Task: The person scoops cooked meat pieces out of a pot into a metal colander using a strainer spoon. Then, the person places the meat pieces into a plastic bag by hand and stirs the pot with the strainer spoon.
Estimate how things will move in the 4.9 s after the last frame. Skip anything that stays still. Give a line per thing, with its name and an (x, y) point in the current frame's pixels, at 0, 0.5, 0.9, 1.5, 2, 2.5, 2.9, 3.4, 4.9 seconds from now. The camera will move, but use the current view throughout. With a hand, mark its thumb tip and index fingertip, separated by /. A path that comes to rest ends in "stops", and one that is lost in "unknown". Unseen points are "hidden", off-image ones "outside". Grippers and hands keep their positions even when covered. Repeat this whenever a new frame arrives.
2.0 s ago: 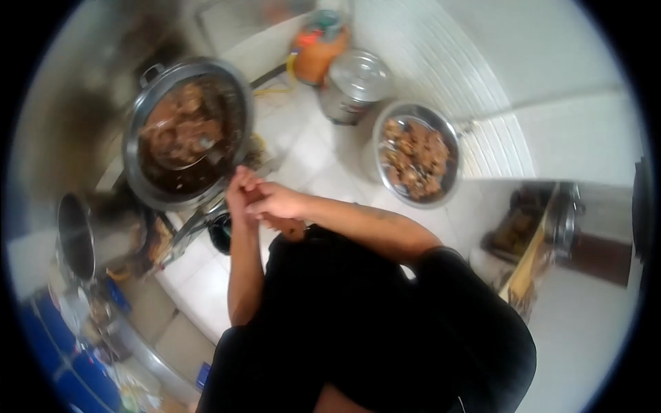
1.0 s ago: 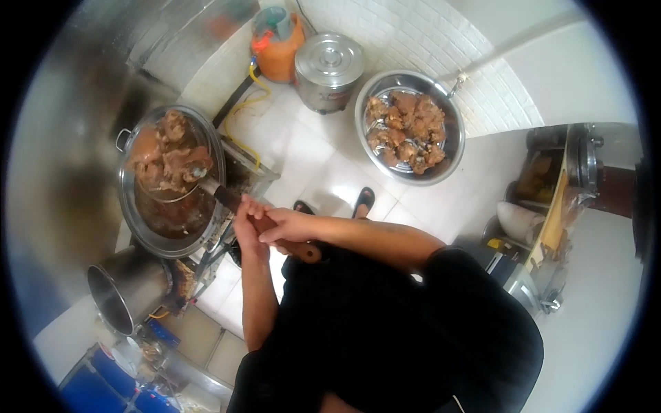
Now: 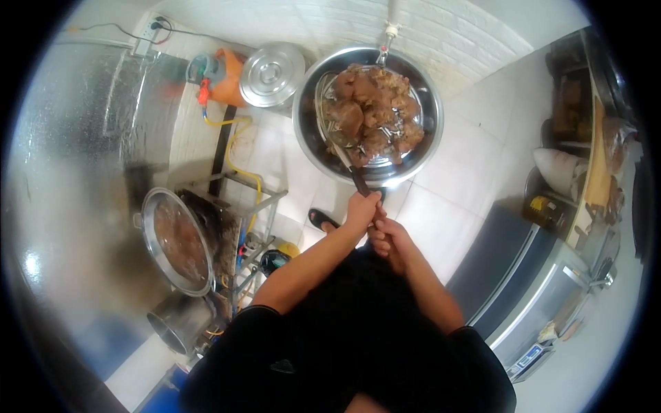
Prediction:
wire strainer spoon with wooden handle: (342, 155) (320, 154) (301, 173) (183, 225) (156, 230) (178, 276) (183, 287) (173, 274) (173, 282)
scoop of brown and golden meat pieces: hidden hidden hidden hidden hidden hidden (167, 288) (155, 276) (152, 280)
left hand: (378, 191)/(378, 203) (365, 185)/(364, 200) (348, 203)/(344, 210) (223, 249)/(234, 239) (238, 308)/(242, 300) (243, 310)/(246, 303) (247, 323)/(250, 316) (255, 326)/(259, 320) (187, 274)/(194, 280)
right hand: (377, 222)/(376, 219) (373, 211)/(369, 218) (353, 233)/(354, 244) (228, 268)/(229, 260) (175, 227)/(171, 221) (193, 279)/(193, 280) (197, 286)/(199, 286) (192, 277)/(194, 274) (199, 300)/(200, 295)

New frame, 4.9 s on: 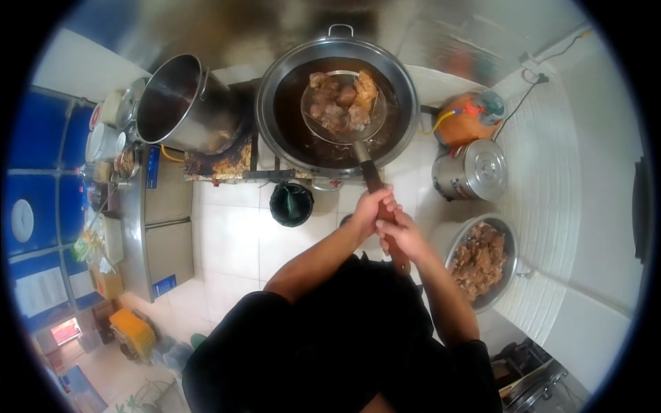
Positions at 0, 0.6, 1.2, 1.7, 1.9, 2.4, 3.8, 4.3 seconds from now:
wire strainer spoon with wooden handle: (360, 151) (365, 140) (362, 163) (361, 165) (360, 165) (362, 165) (491, 303) (496, 303)
scoop of brown and golden meat pieces: (342, 100) (340, 76) (341, 106) (344, 109) (343, 110) (343, 110) (508, 301) (511, 302)
left hand: (391, 185)/(385, 196) (401, 187)/(397, 192) (394, 199)/(389, 207) (393, 201)/(389, 209) (392, 201)/(388, 209) (391, 201)/(387, 209) (470, 330)/(464, 332) (476, 335)/(469, 335)
right hand: (379, 223)/(381, 219) (388, 232)/(391, 229) (381, 238)/(384, 236) (382, 241)/(383, 238) (380, 240)/(382, 238) (382, 239)/(383, 237) (467, 340)/(463, 335) (473, 346)/(468, 342)

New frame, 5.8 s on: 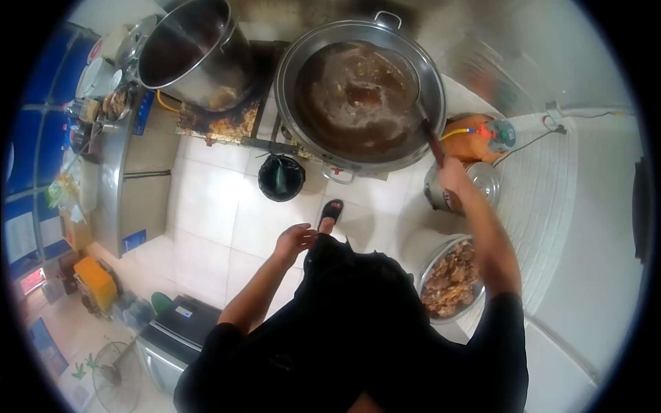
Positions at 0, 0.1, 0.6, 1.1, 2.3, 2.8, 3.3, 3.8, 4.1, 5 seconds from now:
wire strainer spoon with wooden handle: (421, 112) (409, 121) (353, 126) (384, 128) (465, 232) (468, 309) (470, 317) (461, 326) (462, 326) (464, 294)
single cooked meat chunk: hidden hidden (340, 92) (375, 90) (484, 190) (484, 300) hidden hidden hidden hidden
left hand: (303, 228)/(310, 226) (306, 227)/(313, 226) (301, 215)/(307, 213) (323, 215)/(329, 213) (443, 266)/(444, 265) (443, 323)/(438, 324) (446, 330)/(440, 331) (433, 322)/(424, 323) (408, 289)/(402, 290) (348, 277)/(343, 278)
right hand: (438, 166)/(443, 161) (425, 176)/(430, 175) (379, 179)/(377, 181) (399, 197)/(398, 199) (446, 289)/(438, 286) (443, 339)/(436, 337) (444, 345)/(439, 343) (430, 347)/(425, 346) (425, 346)/(422, 343) (423, 307)/(433, 308)

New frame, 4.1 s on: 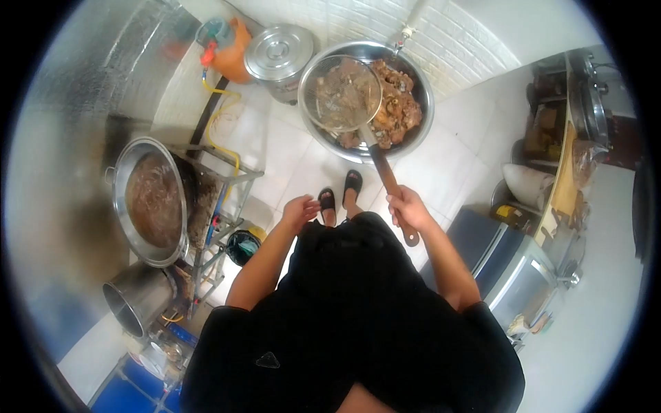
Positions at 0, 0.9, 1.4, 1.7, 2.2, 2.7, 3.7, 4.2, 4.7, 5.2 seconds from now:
wire strainer spoon with wooden handle: (367, 134) (380, 93) (366, 99) stops
clear plastic bag of meat: hidden hidden (572, 180) (572, 180) (572, 180) (572, 177) (574, 187) (568, 201) (518, 213) (456, 262)
left hand: (309, 195)/(315, 199) (281, 254)/(284, 258) (288, 224)/(284, 223) (364, 192)/(358, 196) (467, 158)/(458, 159) (580, 159)/(578, 156) (606, 175)/(604, 176) (611, 202)/(607, 204) (585, 243)/(579, 239) (513, 338)/(507, 331)
right hand: (387, 198)/(387, 198) (384, 155)/(391, 140) (414, 222)/(414, 220) (438, 263)/(437, 264) (527, 210)/(524, 210) (589, 191)/(591, 194) (603, 212)/(601, 210) (601, 222)/(600, 220) (572, 221)/(568, 218) (510, 265)/(503, 268)

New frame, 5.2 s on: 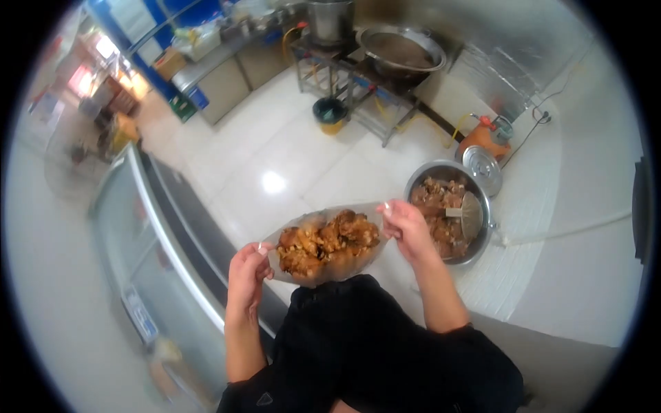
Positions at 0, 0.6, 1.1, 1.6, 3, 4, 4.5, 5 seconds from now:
clear plastic bag of meat: (325, 244) (332, 144) (405, 126) (478, 143) (486, 167) (488, 165) stops
left hand: (262, 248)/(271, 247) (297, 91)/(300, 97) (390, 68)/(391, 71) (487, 87)/(485, 88) (495, 122)/(496, 122) stops
right hand: (386, 207)/(378, 208) (375, 110)/(372, 110) (446, 96)/(445, 98) (515, 128)/(513, 128) (496, 138)/(504, 148) (489, 141)/(501, 149) (487, 144)/(496, 155) (503, 142)/(500, 150)

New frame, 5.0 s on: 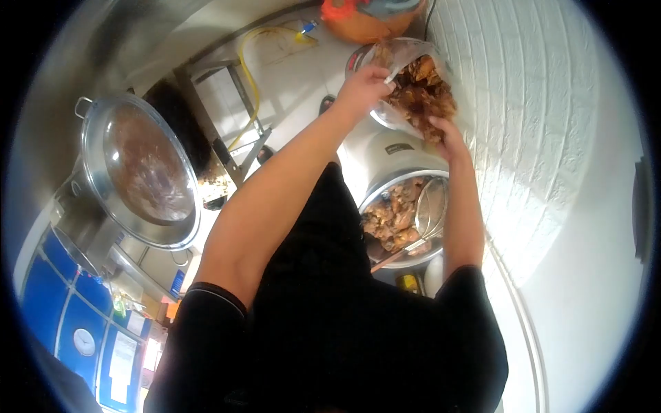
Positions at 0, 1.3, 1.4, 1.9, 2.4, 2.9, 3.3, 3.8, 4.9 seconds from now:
handful of browned meat pieces: (427, 116) (181, 217) (176, 211) (163, 186) hidden hidden hidden hidden hidden
clump of browned meat pieces: hidden hidden hidden hidden hidden (423, 108) (415, 96) (427, 94) (414, 76)
left hand: (391, 88)/(388, 75) (186, 228)/(181, 215) (183, 225)/(179, 214) (174, 174)/(169, 164) (151, 175)/(150, 169) (137, 192)/(131, 178) (363, 126)/(375, 117) (435, 79)/(438, 61) (419, 56)/(417, 53)
right hand: (432, 118)/(428, 104) (172, 178)/(173, 168) (174, 186)/(174, 177) (417, 123)/(419, 117) (386, 138)/(386, 133) (401, 123)/(404, 118) (429, 105)/(450, 93) (431, 110)/(458, 102) (428, 79)/(425, 70)

